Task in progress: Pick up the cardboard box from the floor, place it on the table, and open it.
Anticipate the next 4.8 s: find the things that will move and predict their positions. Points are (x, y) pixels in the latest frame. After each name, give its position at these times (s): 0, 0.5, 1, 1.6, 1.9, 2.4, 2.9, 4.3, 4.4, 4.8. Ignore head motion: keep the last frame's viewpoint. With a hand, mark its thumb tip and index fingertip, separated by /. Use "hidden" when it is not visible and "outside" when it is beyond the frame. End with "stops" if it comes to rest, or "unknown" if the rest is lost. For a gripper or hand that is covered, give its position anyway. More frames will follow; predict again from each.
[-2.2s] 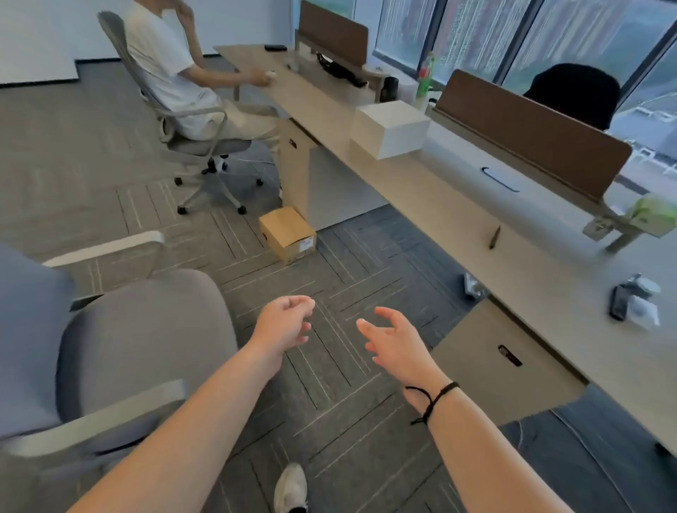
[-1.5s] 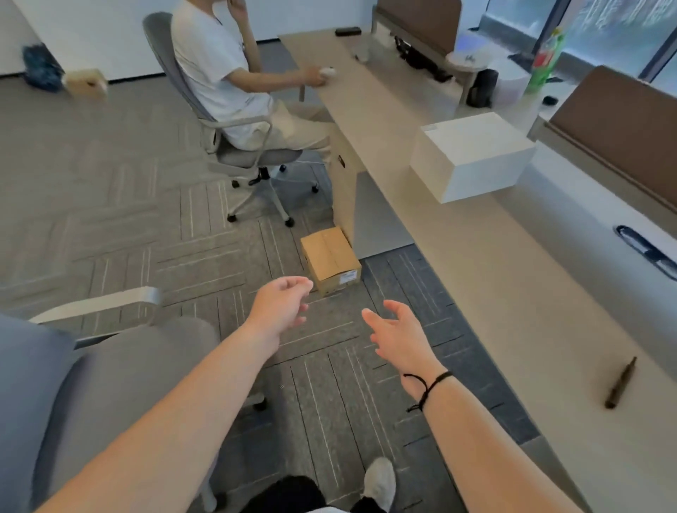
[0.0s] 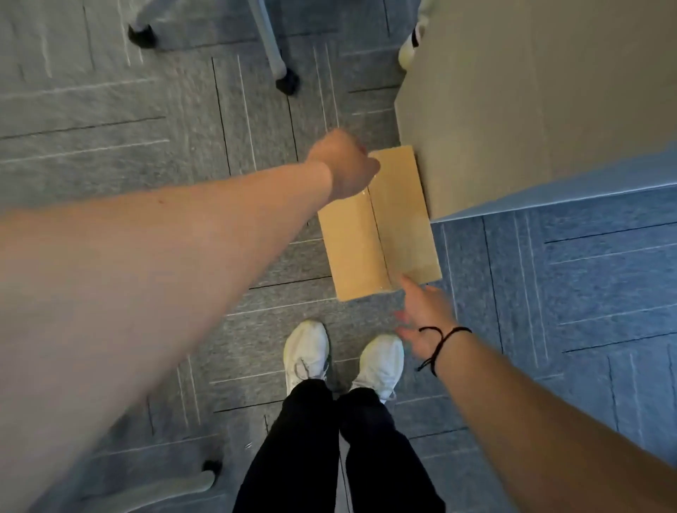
brown cardboard box with clear tape: (379, 224) (376, 224) (367, 229) (277, 212) (160, 156) hidden hidden hidden hidden hidden
left hand: (373, 158)/(371, 159) (373, 184)/(348, 153) (356, 196)/(328, 170) (202, 165)/(146, 172) unknown
right hand: (395, 276)/(400, 288) (385, 263)/(392, 280) (378, 259)/(384, 270) (324, 205)/(362, 205) (363, 52)/(448, 10) unknown

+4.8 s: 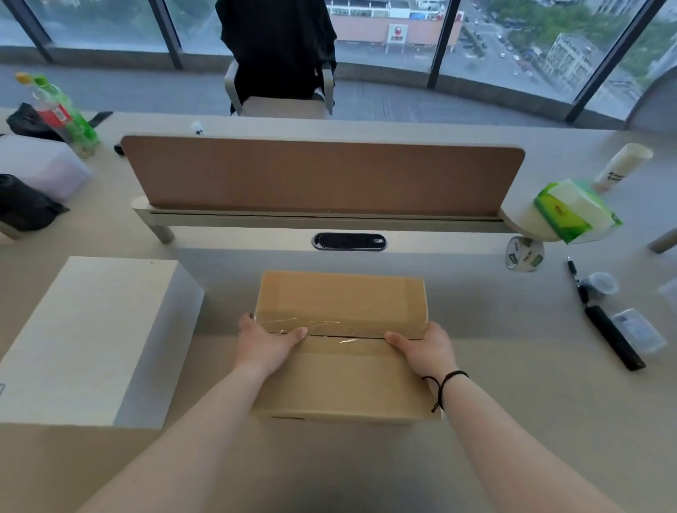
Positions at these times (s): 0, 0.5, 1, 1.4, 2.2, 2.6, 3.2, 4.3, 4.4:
brown cardboard box with clear tape: (345, 344) (347, 348) (347, 352) (350, 355) (342, 396) (341, 397) (348, 365) (346, 345) (346, 346)
left hand: (306, 328)/(253, 319) (288, 327)/(264, 337) (265, 312)/(261, 327) (284, 337)/(273, 340) (314, 412)/(278, 364) (312, 412)/(282, 364) (345, 379)/(305, 319) (332, 361)/(332, 325) (332, 351)/(331, 324)
right hand: (384, 334)/(405, 330) (388, 327)/(412, 327) (407, 299)/(416, 305) (382, 358)/(403, 370) (373, 409)/(400, 364) (372, 406)/(394, 362) (357, 305)/(373, 259) (351, 348)/(347, 324) (353, 347)/(348, 324)

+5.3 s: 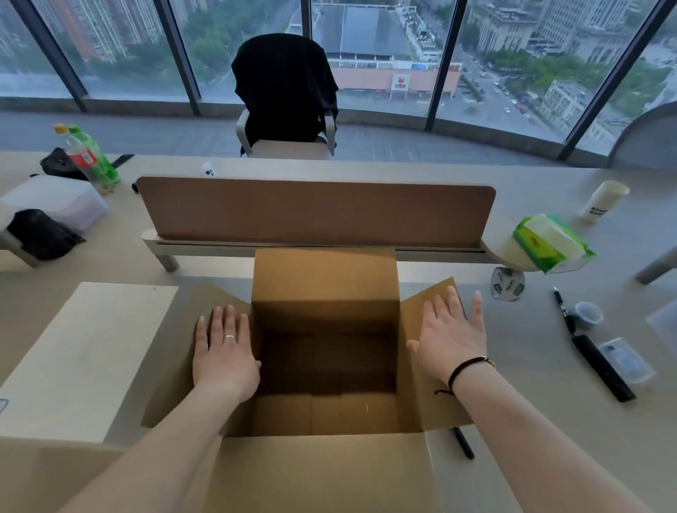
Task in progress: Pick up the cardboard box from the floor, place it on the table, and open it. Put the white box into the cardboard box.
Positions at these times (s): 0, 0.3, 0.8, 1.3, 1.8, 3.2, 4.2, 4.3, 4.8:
brown cardboard box with clear tape: (326, 376) (326, 378) (327, 380) (327, 383) (339, 341) stops
white box with blue label: (90, 360) (90, 360) (90, 360) (90, 360) (90, 360) (65, 380) (28, 399) (23, 402) outside
left hand: (259, 349)/(240, 306) (247, 362)/(233, 324) (249, 364)/(236, 330) (262, 373)/(238, 335) (226, 367)/(202, 331) (26, 414)/outside outside outside outside
right hand: (411, 328)/(427, 292) (402, 356)/(417, 319) (402, 362)/(409, 324) (393, 364)/(397, 320) (288, 366)/(291, 323) (105, 338)/(159, 303) (64, 373)/(96, 364) (57, 374)/(92, 365) (36, 362)/(63, 353)

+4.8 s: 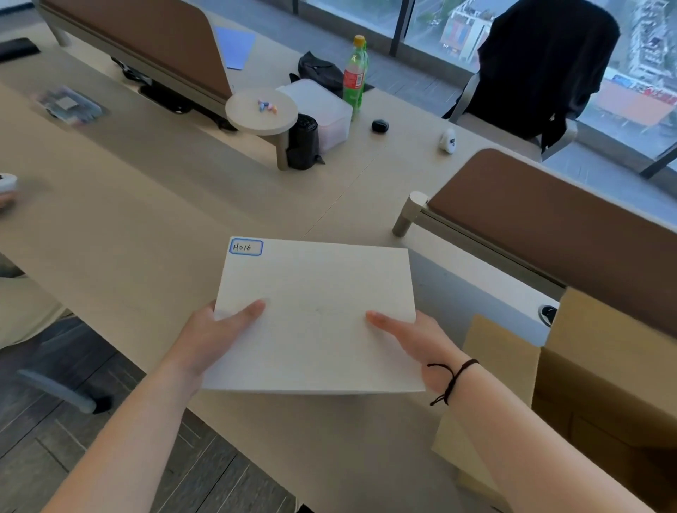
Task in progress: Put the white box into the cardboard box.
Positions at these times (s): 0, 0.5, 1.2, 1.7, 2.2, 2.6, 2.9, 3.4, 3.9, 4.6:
brown cardboard box with clear tape: (582, 423) (582, 423) (582, 423) (582, 423) (582, 423) (582, 423) (582, 423) (582, 423) (582, 423) (585, 476)
white box with blue label: (315, 316) (417, 280) outside outside outside outside outside outside outside outside
left hand: (265, 304)/(260, 310) (349, 240)/(329, 254) outside/(644, 442) outside outside/(649, 454) (632, 449)/(582, 447) (593, 459)/(548, 435) (598, 475)/(535, 413) (566, 448)/(533, 408) outside/(660, 405)
right hand: (367, 315)/(374, 310) (474, 289)/(467, 292) outside outside outside outside outside outside outside outside

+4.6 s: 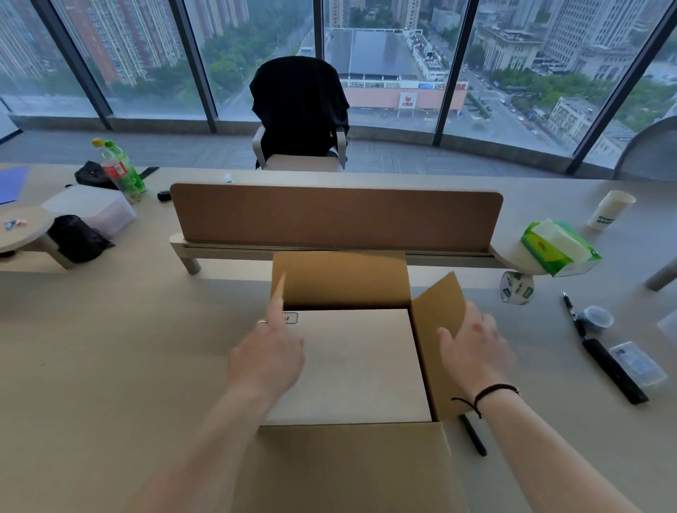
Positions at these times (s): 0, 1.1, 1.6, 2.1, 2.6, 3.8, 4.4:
brown cardboard box with clear tape: (347, 372) (347, 381) (333, 384) (334, 374) (349, 344) (336, 339) (342, 352)
left hand: (296, 330)/(279, 296) (276, 411)/(267, 390) (257, 395)/(261, 408) (277, 368)/(260, 349) (304, 359)/(270, 338) (273, 292)/(283, 316) (298, 338)/(287, 312)
right hand: (442, 328)/(467, 307) (391, 409)/(395, 378) (422, 401)/(431, 398) (390, 376)/(411, 344) (365, 360)/(377, 324) (340, 324)/(344, 302) (349, 353)/(356, 322)

